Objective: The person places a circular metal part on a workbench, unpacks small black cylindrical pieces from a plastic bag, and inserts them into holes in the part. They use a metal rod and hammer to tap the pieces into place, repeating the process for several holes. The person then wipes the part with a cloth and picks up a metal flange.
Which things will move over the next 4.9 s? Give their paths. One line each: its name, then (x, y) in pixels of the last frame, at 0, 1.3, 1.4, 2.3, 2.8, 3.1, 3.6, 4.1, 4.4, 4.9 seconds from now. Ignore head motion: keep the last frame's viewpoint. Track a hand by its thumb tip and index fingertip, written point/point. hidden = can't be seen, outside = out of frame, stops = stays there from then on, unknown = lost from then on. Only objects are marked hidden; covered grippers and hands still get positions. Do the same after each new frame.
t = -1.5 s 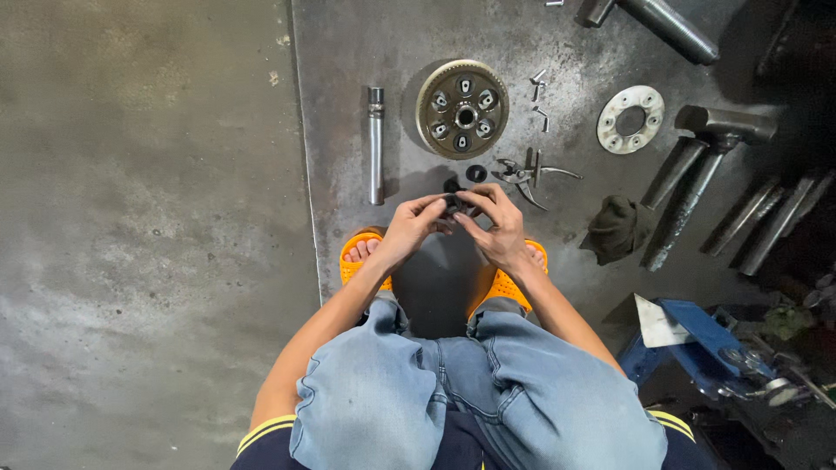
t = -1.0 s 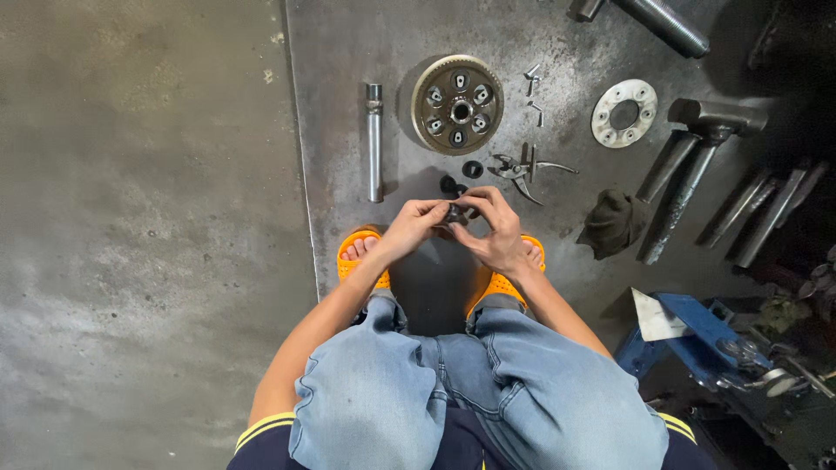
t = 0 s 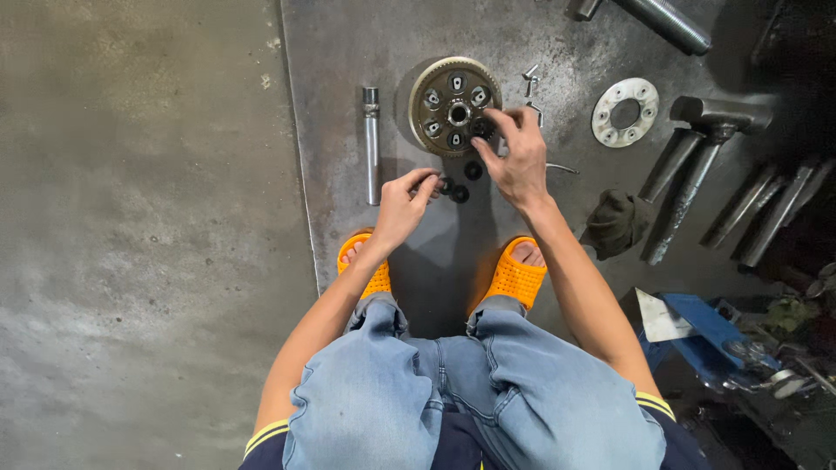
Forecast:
steel punch rod: (371, 145) (454, 149) (488, 142) (507, 152) (494, 145) (495, 146) (486, 144) (491, 146) (488, 141) (382, 108)
steel T-shaped hammer: (657, 17) outside (673, 12) (685, 262) (583, 240) (585, 237) (609, 256) (603, 251) (604, 232) (673, 22)
left hand: (435, 183)/(439, 180) (461, 169)/(471, 136) (497, 161)/(501, 134) (495, 160)/(512, 136) (498, 161)/(513, 131) (497, 157)/(516, 130) (491, 155)/(503, 125) (483, 157)/(503, 129) (487, 155)/(505, 128) (400, 134)/(388, 141)
right hand: (475, 141)/(490, 118) (649, 16)/outside (659, 22)/(662, 8) (649, 287)/(689, 243) (565, 247)/(581, 199) (566, 239)/(588, 188) (585, 265)/(598, 228) (578, 262)/(604, 207) (582, 250)/(585, 220) (658, 47)/(688, 11)

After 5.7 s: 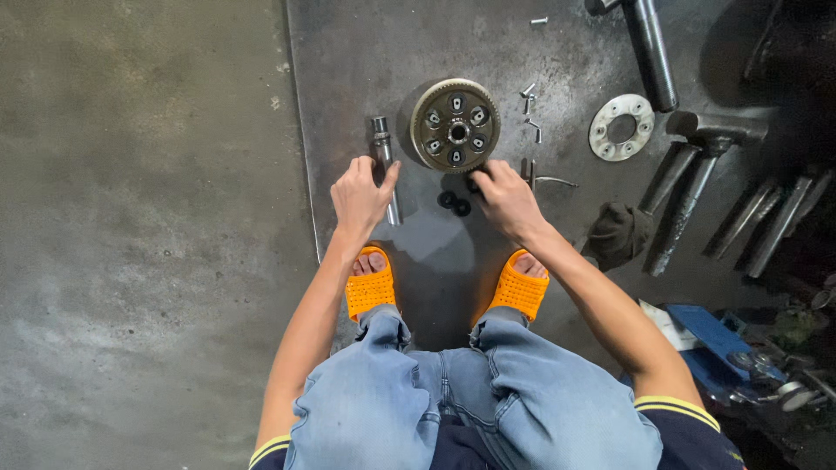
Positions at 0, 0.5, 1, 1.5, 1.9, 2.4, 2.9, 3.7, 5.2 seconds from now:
steel punch rod: (385, 170) (382, 169) (382, 169) (382, 169) (382, 169) (364, 173) (432, 151) (507, 131) (501, 146)
steel T-shaped hammer: (648, 42) (648, 42) (648, 42) (648, 42) (648, 42) (648, 42) (648, 42) (657, 38) (569, 190)
black rubber damper: (474, 181) (457, 204) (468, 185) (470, 171) (481, 114) (483, 117) (487, 119) hidden hidden
left hand: (399, 170)/(375, 178) (435, 202)/(422, 188) (463, 179)/(473, 177) (462, 184)/(461, 172) (373, 167)/(356, 153) (367, 174)/(365, 165) (438, 158)/(439, 138) (495, 142)/(508, 119) (485, 144)/(508, 127)
right hand: (479, 197)/(476, 182) (458, 222)/(466, 196) (461, 204)/(473, 175) (475, 187)/(474, 164) (470, 141)/(488, 102) (475, 134)/(492, 122) (482, 140)/(482, 117) (650, 61)/(673, 38) (569, 227)/(588, 178)

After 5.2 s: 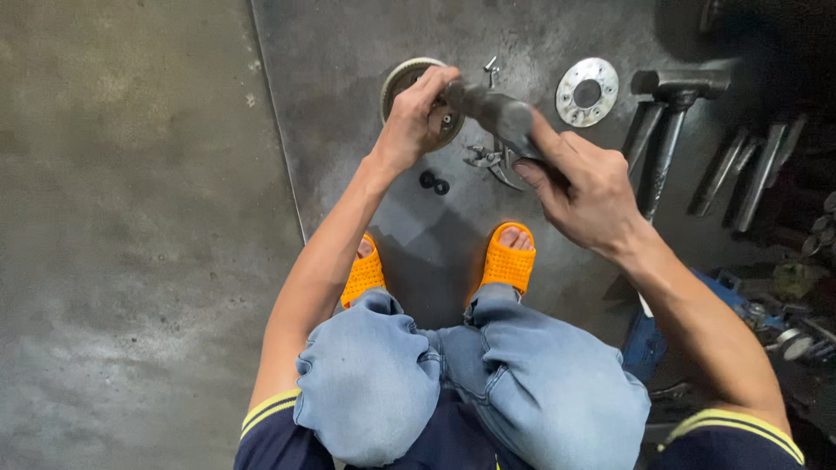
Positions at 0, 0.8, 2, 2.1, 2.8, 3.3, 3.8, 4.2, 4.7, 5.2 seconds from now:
steel punch rod: (445, 94) (347, 142) (316, 135) (316, 135) (316, 135) (316, 135) (316, 135) (316, 135) (316, 135) (300, 126)
steel T-shaped hammer: (512, 127) outside outside outside outside outside outside outside outside outside
black rubber damper: (441, 187) (441, 187) (424, 199) (422, 203) (381, 97) (376, 115) (399, 95) (399, 88) (394, 93) (394, 93)
left hand: (444, 109)/(461, 86) (363, 151)/(349, 155) (434, 210)/(426, 196) (425, 205)/(423, 198) (361, 149)/(359, 136) (385, 131)/(377, 98) (406, 111)/(401, 93) (392, 105)/(407, 94) (362, 127)/(322, 114) (320, 145)/(312, 121)
right hand: (524, 171)/(531, 116) outside (423, 217)/(421, 193) (425, 218)/(416, 193) (390, 114)/(374, 87) (414, 152)/(414, 141) (451, 227)/(449, 222) (448, 210)/(446, 208) (569, 73)/(567, 73) outside

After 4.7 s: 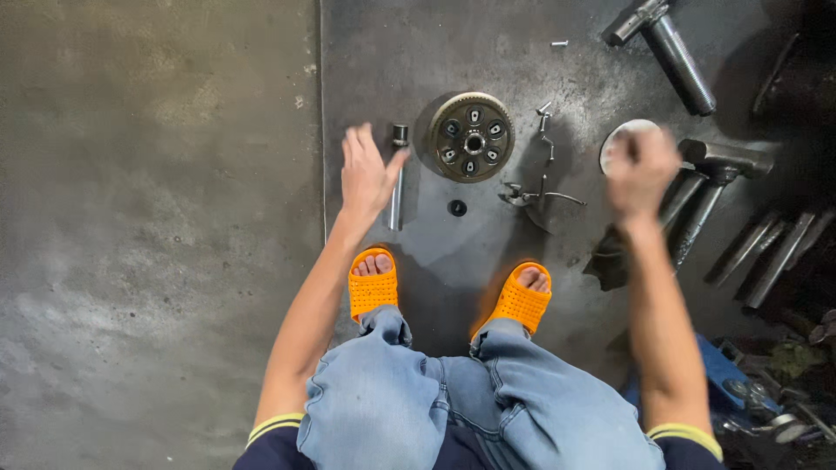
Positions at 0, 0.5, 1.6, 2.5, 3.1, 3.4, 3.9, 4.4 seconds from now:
steel punch rod: (397, 178) (362, 160) (453, 147) (453, 146) (389, 165) stops
steel T-shaped hammer: (669, 52) (664, 38) (533, 211) (502, 191) (646, 41) (645, 39) (651, 48) (651, 48)
black rubber damper: (457, 208) (457, 208) (457, 208) (457, 208) (457, 208) (457, 208) (460, 220) (449, 231)
left hand: (409, 153)/(370, 132) (376, 176)/(370, 150) (449, 153)/(466, 132) (445, 158)/(468, 135) (404, 177)/(383, 176) (416, 186)/(406, 176) (456, 223)/(468, 217) (459, 238)/(461, 225)
right hand: (624, 141)/(623, 140) (660, 71)/(690, 48) (536, 240)/(543, 199) (503, 226)/(505, 189) (639, 58)/(647, 18) (643, 51)/(652, 18) (516, 203)/(508, 193) (447, 248)/(445, 229)

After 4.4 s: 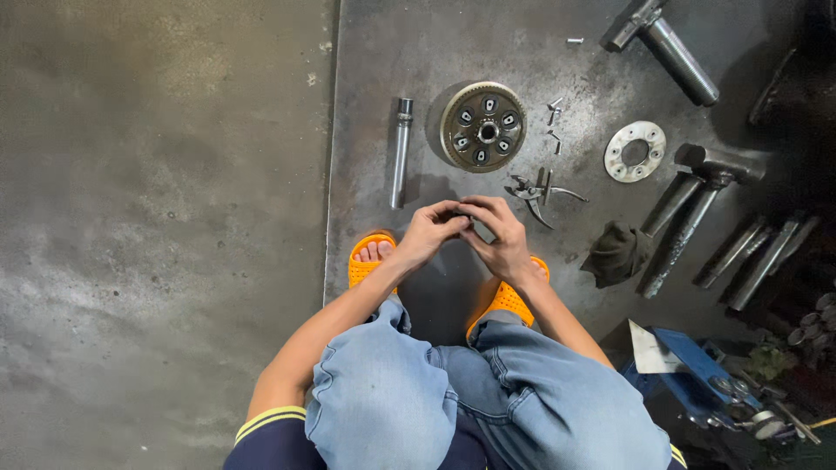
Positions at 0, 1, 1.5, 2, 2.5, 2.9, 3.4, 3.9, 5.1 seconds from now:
steel punch rod: (400, 153) (400, 153) (400, 153) (400, 153) (397, 149) (451, 152) (472, 155) (485, 155) (473, 155)
steel T-shaped hammer: (669, 50) (669, 50) (669, 50) (669, 50) (669, 50) (669, 50) (659, 43) (598, 160) (521, 201)
black rubber damper: (461, 215) (469, 152) (465, 140) (464, 137) (467, 138) hidden hidden hidden hidden
left hand: (470, 223)/(472, 212) (432, 168)/(440, 176) (405, 177)/(409, 176) (394, 156)/(388, 144) (407, 149)/(400, 140) (464, 170)/(471, 144) (467, 169)/(483, 147) (474, 165)/(495, 149) (469, 165)/(494, 147)
right hand: (460, 232)/(460, 212) (462, 165)/(471, 145) (464, 158)/(465, 134) (464, 157)/(461, 137) (467, 160)/(457, 135) (628, 80)/(663, 50) (677, 80)/(686, 51) (599, 209)/(613, 161) (535, 238)/(538, 199)

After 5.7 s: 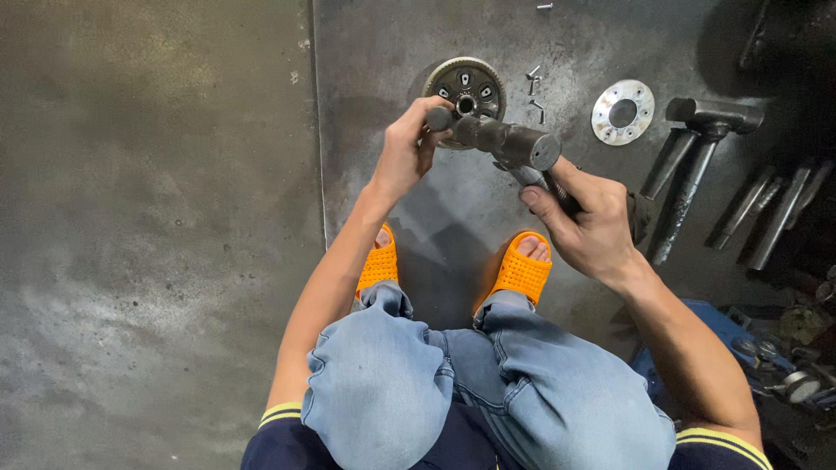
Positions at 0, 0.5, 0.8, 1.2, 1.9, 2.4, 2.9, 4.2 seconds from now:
steel punch rod: (439, 120) (445, 125) (444, 122) (405, 117) (429, 176) (767, 175) (721, 181) (721, 181)
steel T-shaped hammer: (522, 157) (483, 153) (486, 144) (582, 95) (643, 18) stops
dark cloth rag: (618, 221) (618, 221) (618, 221) (618, 221) (618, 221) (618, 221) (613, 225) (478, 162)
round toothed clutch gear: (464, 102) (464, 102) (464, 102) (464, 102) (464, 102) (464, 102) (464, 102) (452, 132)
left hand: (449, 134)/(452, 113) (441, 128)/(459, 113) (439, 135)/(457, 113) (426, 132)/(417, 114) (445, 187)/(443, 161) (480, 203)/(485, 198) (461, 166)/(451, 76) (445, 182)/(455, 98)
right hand: (534, 197)/(533, 163) (497, 189)/(496, 139) (505, 186)/(506, 148) (579, 136)/(593, 100) (565, 98)/(582, 75) (755, 195)/(793, 175) (607, 241)/(638, 224) (482, 192)/(476, 153)

